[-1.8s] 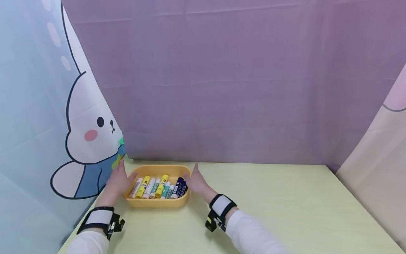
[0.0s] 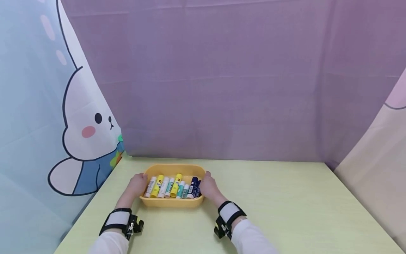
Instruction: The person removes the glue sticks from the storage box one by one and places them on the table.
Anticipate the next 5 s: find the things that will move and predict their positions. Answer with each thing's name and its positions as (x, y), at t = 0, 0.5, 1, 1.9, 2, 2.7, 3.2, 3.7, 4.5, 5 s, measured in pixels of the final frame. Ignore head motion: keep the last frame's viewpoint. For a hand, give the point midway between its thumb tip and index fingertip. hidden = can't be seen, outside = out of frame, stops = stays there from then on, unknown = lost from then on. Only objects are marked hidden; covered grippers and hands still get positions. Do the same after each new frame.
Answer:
orange plastic storage tray: (173, 186) (185, 187) (198, 188) (204, 191) stops
navy glue stick with white base: (192, 187) (203, 189) (214, 189) (220, 192) stops
small white and gray-green glue stick: (185, 191) (197, 193) (208, 193) (214, 197) stops
small white and teal glue stick: (180, 190) (192, 191) (203, 192) (208, 195) stops
left hand: (144, 177) (155, 178) (166, 180) (172, 184) stops
right hand: (204, 176) (215, 177) (227, 177) (233, 179) (234, 179) (221, 154) (200, 172) (212, 179) (216, 188) (215, 187)

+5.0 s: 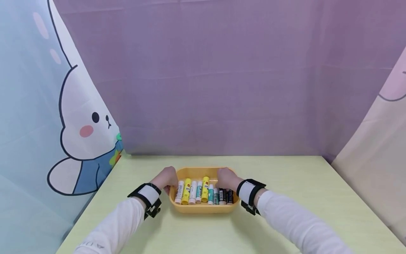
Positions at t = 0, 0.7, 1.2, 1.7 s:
navy glue stick with white base: (222, 194) (224, 189) (238, 168) (255, 161)
right hand: (217, 185) (216, 178) (230, 159) (247, 153)

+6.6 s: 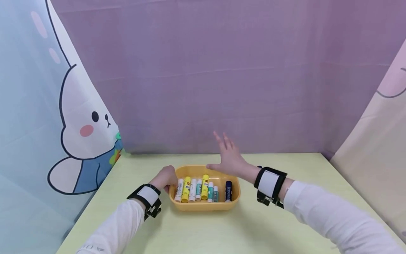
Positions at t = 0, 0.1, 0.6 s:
right hand: (209, 149) (208, 153) (205, 176)

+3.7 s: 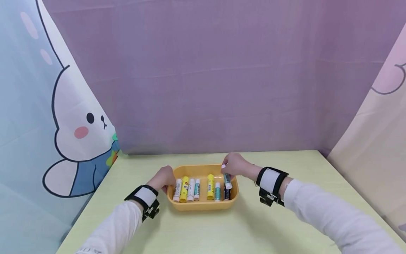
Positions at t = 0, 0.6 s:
small white and gray-green glue stick: (226, 177) (245, 160)
right hand: (221, 172) (239, 156)

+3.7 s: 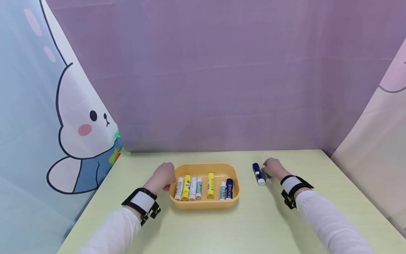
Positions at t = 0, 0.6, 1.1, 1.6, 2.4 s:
right hand: (263, 167) (264, 166) (264, 166) (259, 157) (244, 126)

